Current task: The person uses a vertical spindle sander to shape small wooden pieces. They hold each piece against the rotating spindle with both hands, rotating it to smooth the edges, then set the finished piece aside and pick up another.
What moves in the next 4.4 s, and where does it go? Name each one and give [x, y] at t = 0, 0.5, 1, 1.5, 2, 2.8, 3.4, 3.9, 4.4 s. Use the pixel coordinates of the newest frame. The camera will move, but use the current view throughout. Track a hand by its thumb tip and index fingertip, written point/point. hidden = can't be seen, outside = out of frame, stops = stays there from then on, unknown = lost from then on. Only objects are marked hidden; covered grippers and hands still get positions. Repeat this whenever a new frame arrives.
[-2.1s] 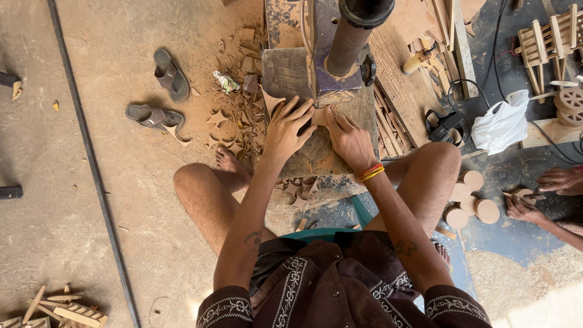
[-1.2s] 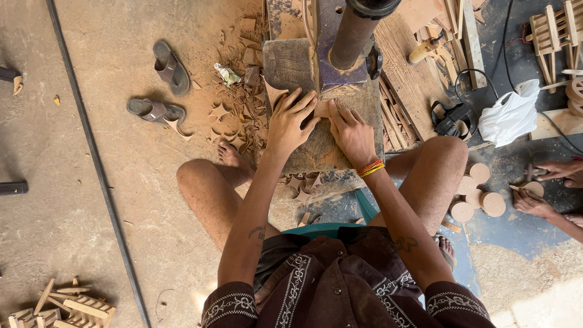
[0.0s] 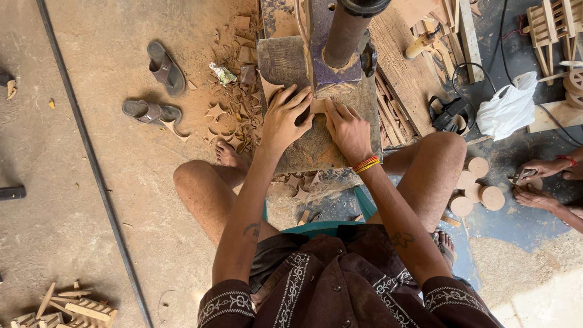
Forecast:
left hand: [310, 115]/[310, 96] [312, 113]/[309, 94] [313, 112]/[310, 92] [313, 112]/[309, 92] [312, 110]/[309, 89] [312, 107]/[309, 88] stops

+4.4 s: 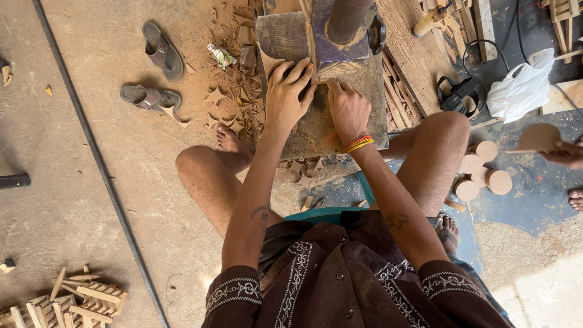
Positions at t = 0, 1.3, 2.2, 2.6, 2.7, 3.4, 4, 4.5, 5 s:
small flat wooden cutout: [312, 82] [414, 109] hidden hidden hidden hidden hidden hidden hidden
arched wooden piece with a pointed tail: [538, 138] hidden [427, 94] [397, 124] [371, 138] [314, 133] [311, 114] [309, 100] [309, 93]
left hand: [313, 87]/[310, 67] [279, 71]/[258, 50] [283, 74]/[262, 48] [294, 102]/[297, 111] [308, 118]/[310, 133] [322, 147]/[295, 113] [302, 115]/[307, 84] [305, 98]/[308, 69] [303, 87]/[296, 67]
right hand: [331, 89]/[334, 84] [505, 126]/[493, 128] [420, 97]/[416, 104] [411, 155]/[410, 147] [394, 159]/[393, 146] [332, 153]/[340, 134] [318, 142]/[325, 121] [330, 106]/[337, 96] [328, 102]/[333, 98]

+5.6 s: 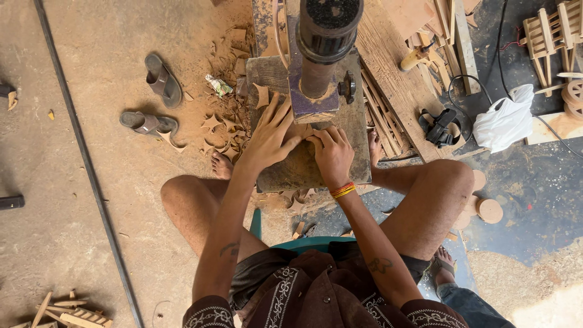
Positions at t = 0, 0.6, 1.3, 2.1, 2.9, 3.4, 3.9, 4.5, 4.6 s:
right hand: [312, 134]/[316, 134] [315, 129]/[317, 127] [322, 139]/[315, 122] [322, 144]/[315, 121] [327, 141]/[318, 119] stops

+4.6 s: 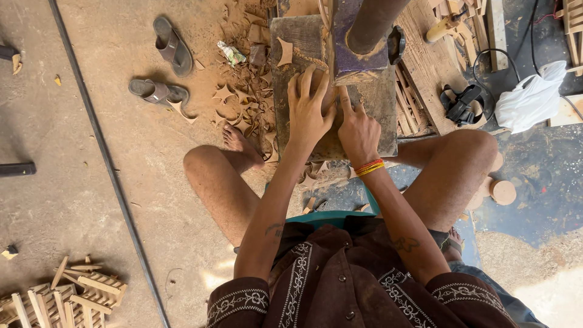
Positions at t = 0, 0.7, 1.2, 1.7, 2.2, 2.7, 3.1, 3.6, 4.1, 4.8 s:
left hand: [330, 107]/[326, 73] [331, 105]/[326, 72] [330, 105]/[326, 72] [330, 104]/[325, 70] [331, 103]/[323, 70] [314, 90]/[322, 75] [320, 78]/[324, 59] [316, 78]/[322, 59] stops
right hand: [349, 114]/[345, 84] [347, 110]/[345, 83] [348, 110]/[344, 83] [347, 110]/[344, 84] [346, 108]/[345, 84] [307, 127]/[319, 107] [310, 129]/[317, 105] [311, 126]/[318, 105] stops

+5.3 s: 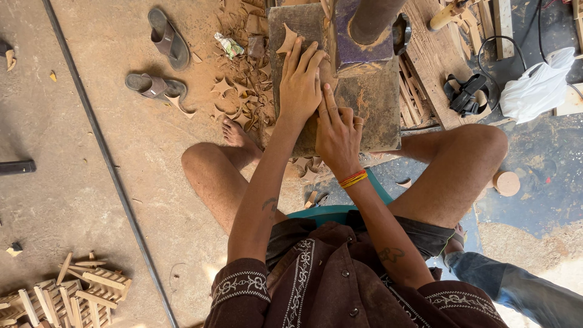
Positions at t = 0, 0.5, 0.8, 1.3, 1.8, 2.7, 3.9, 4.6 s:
left hand: [314, 69]/[321, 53] [318, 78]/[322, 57] [321, 80]/[322, 62] [317, 81]/[323, 59] stops
right hand: [327, 119]/[324, 93] [329, 122]/[325, 94] [334, 124]/[328, 97] [332, 121]/[326, 95] [331, 120]/[325, 93] [326, 116]/[333, 122] stops

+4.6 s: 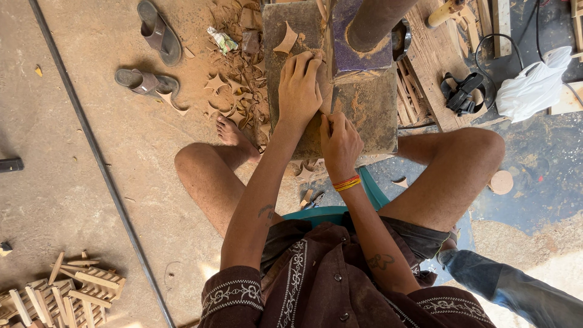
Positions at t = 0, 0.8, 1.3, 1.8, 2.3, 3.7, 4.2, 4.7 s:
right hand: [324, 116]/[330, 124] [325, 115]/[331, 122] [326, 115]/[333, 122] [327, 115]/[334, 120] [330, 114]/[336, 120] [335, 111]/[340, 116] stops

